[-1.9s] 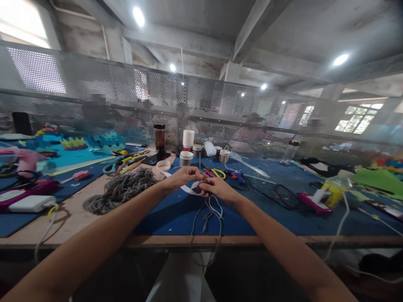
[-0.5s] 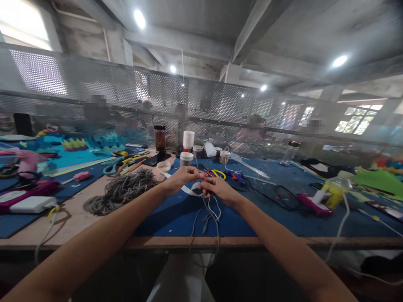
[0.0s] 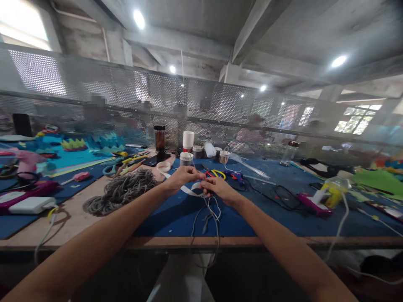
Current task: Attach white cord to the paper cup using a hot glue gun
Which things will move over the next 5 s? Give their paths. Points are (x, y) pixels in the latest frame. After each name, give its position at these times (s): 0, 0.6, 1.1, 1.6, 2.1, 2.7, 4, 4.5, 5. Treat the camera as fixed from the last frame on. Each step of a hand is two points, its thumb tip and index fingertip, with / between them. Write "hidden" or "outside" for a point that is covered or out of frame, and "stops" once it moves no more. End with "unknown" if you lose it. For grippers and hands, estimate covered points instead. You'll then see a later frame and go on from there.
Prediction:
left hand: (205, 176)/(198, 179) (202, 174)/(206, 171) (203, 178)/(205, 181) (207, 177)/(206, 180) (209, 177)/(207, 182) (210, 179)/(209, 184) (209, 177)/(207, 181) stops
right hand: (201, 183)/(200, 189) (205, 180)/(204, 184) (207, 176)/(207, 184) (210, 172)/(209, 177) (209, 172)/(209, 176) stops

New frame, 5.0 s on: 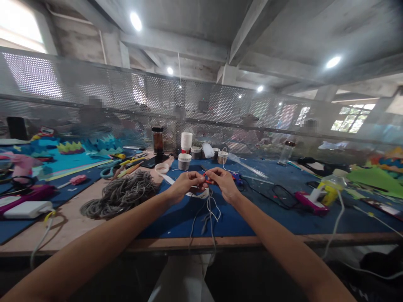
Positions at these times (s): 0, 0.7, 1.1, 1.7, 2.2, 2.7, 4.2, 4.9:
grey cord: (211, 220) (212, 221) (213, 220) (211, 220) (211, 222) (213, 223) (207, 215) (203, 214)
left hand: (206, 178)/(204, 182) (205, 176)/(208, 182) (205, 181)/(204, 183) (206, 180)/(204, 185) (207, 181)/(205, 179) (216, 184)/(222, 172) (198, 170)/(198, 169) (193, 164)/(191, 167)

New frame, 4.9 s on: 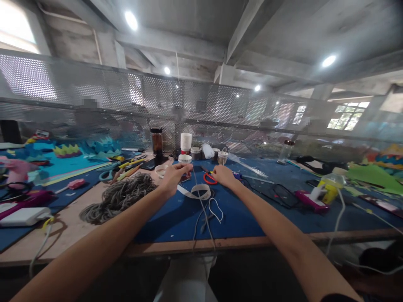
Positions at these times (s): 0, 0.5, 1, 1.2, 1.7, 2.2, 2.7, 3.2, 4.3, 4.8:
grey cord: (206, 216) (204, 212) (200, 214) (203, 223) (205, 231) (205, 231) (205, 229) (204, 228) (200, 216) (199, 215)
red and yellow scissors: (209, 177) (208, 175) (210, 177) (204, 190) (201, 197) (200, 196) (200, 194) (200, 194) (208, 179) (208, 178)
left hand: (195, 166)/(192, 169) (191, 165)/(190, 168) (188, 163)/(186, 165) (187, 164)/(186, 165) (187, 164)/(185, 164) (188, 164)/(186, 164) (188, 165)/(186, 164) (189, 165)/(187, 164) (189, 164)/(188, 165) (194, 168)/(195, 170)
right hand: (213, 173)/(214, 173) (208, 174)/(214, 176) (207, 182)/(204, 183) (203, 198)/(197, 197) (199, 206)/(194, 204) (197, 202)/(194, 201) (196, 199)/(192, 199) (192, 199)/(199, 203) (199, 182)/(203, 187) (208, 177)/(212, 174)

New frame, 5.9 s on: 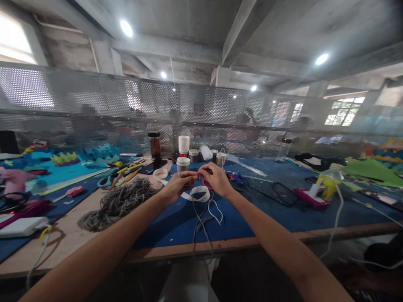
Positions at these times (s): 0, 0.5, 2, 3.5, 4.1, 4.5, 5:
left hand: (199, 178)/(200, 175) (198, 176)/(199, 178) (199, 178)/(199, 179) (196, 177)/(197, 177) (195, 173)/(181, 152) (197, 175)/(193, 166) (197, 176)/(196, 175)

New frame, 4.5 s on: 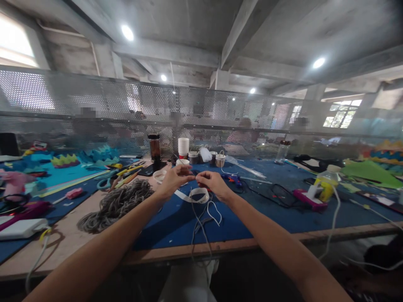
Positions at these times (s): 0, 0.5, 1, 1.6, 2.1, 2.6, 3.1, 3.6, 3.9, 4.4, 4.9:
blue hot glue gun: (235, 180) (235, 180) (235, 180) (235, 180) (235, 180) (235, 180) (235, 180) (235, 180) (235, 180) (235, 178) (236, 167)
left hand: (196, 177)/(192, 168) (196, 177)/(195, 177) (200, 182)/(197, 184) (198, 182)/(198, 180) (199, 183)/(199, 180) (199, 182)/(199, 182) (197, 180)/(197, 181) (198, 180)/(198, 181) (197, 179)/(197, 180) (196, 177)/(196, 177) (193, 175)/(193, 175)
right hand: (196, 178)/(197, 178) (197, 177)/(198, 179) (198, 176)/(197, 177) (200, 173)/(199, 175) (198, 178)/(197, 178) (199, 176)/(198, 177) (198, 176)/(198, 177) (199, 175)/(199, 177) (209, 167)/(205, 172) (233, 180)/(239, 182) (238, 170)/(238, 173)

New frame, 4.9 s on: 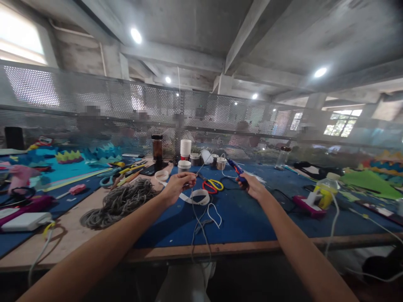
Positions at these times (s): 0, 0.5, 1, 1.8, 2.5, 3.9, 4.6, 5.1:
blue hot glue gun: (237, 170) (233, 165) (222, 171) (220, 177) stops
right hand: (239, 174)/(239, 177) (230, 171)/(229, 172) (215, 178)/(214, 180) (214, 183)/(217, 188) (214, 183)/(215, 183) (214, 184)/(219, 185) stops

